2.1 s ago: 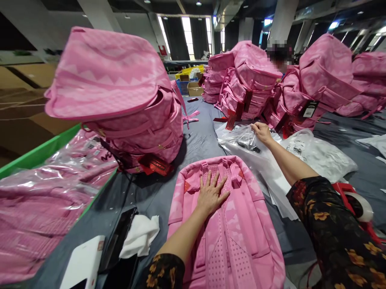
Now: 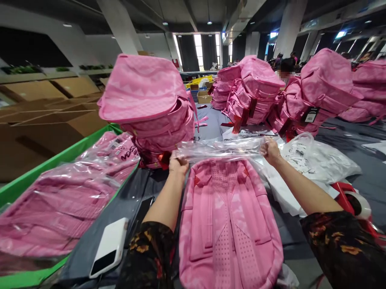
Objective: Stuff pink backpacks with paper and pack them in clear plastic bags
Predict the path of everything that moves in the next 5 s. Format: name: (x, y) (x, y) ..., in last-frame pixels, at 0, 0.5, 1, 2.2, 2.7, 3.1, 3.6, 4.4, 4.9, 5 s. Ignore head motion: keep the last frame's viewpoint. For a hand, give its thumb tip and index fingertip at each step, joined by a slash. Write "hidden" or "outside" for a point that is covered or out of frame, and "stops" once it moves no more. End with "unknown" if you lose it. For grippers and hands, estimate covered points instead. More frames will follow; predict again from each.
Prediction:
pink backpack: (228, 223) (228, 223) (228, 223) (228, 223) (212, 177) (212, 181) stops
clear plastic bag: (222, 149) (223, 152) (223, 172) (227, 240) (214, 192) stops
small white paper sheet: hidden hidden hidden hidden (259, 215) (256, 230) (261, 234) (278, 240) (268, 273) (269, 283)
left hand: (177, 148)/(180, 155) (194, 173)/(193, 175) (183, 197)/(184, 205) unknown
right hand: (258, 140)/(260, 146) (246, 171)/(244, 171) (260, 182)/(254, 175) outside (265, 200)/(267, 197) (261, 235)/(269, 231) (269, 234)/(265, 232) (279, 252)/(270, 248) (291, 278)/(283, 266) (275, 235)/(272, 212)

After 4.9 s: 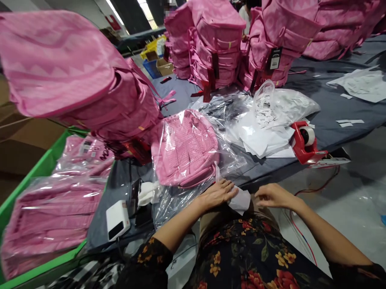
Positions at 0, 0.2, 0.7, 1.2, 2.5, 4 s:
clear plastic bag: (190, 161) (190, 161) (189, 155) (193, 158) (200, 167) (195, 160)
right hand: (254, 197)/(250, 192) (240, 174)/(237, 159) (234, 142)/(229, 141) (251, 164)/(251, 164) (270, 186)/(274, 187) (250, 152)/(250, 156)

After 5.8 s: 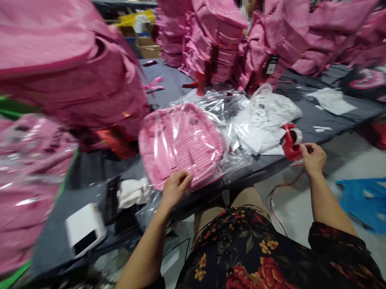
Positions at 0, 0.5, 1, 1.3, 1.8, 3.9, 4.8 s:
clear plastic bag: (186, 157) (184, 153) (186, 155) (185, 154) (182, 154) (187, 151) (183, 149)
left hand: (192, 176)/(187, 185) (193, 176)/(186, 185) (192, 176)/(187, 185) (190, 172)/(187, 181) (191, 173)/(188, 182) (168, 181)/(166, 185) (170, 181)/(167, 184)
right hand: (297, 143)/(298, 147) (300, 143)/(303, 149) (289, 150)/(294, 161) (224, 168)/(233, 163) (210, 154)/(215, 148) (278, 155)/(288, 164) (184, 180)/(177, 176)

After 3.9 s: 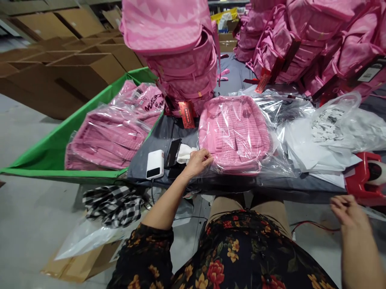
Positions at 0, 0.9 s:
right hand: (338, 184)/(349, 201) (225, 163)/(220, 157)

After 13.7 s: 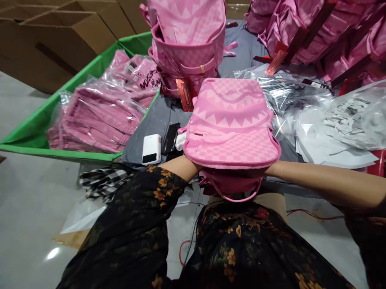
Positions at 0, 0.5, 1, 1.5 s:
pink backpack: hidden hidden (233, 125) (229, 137)

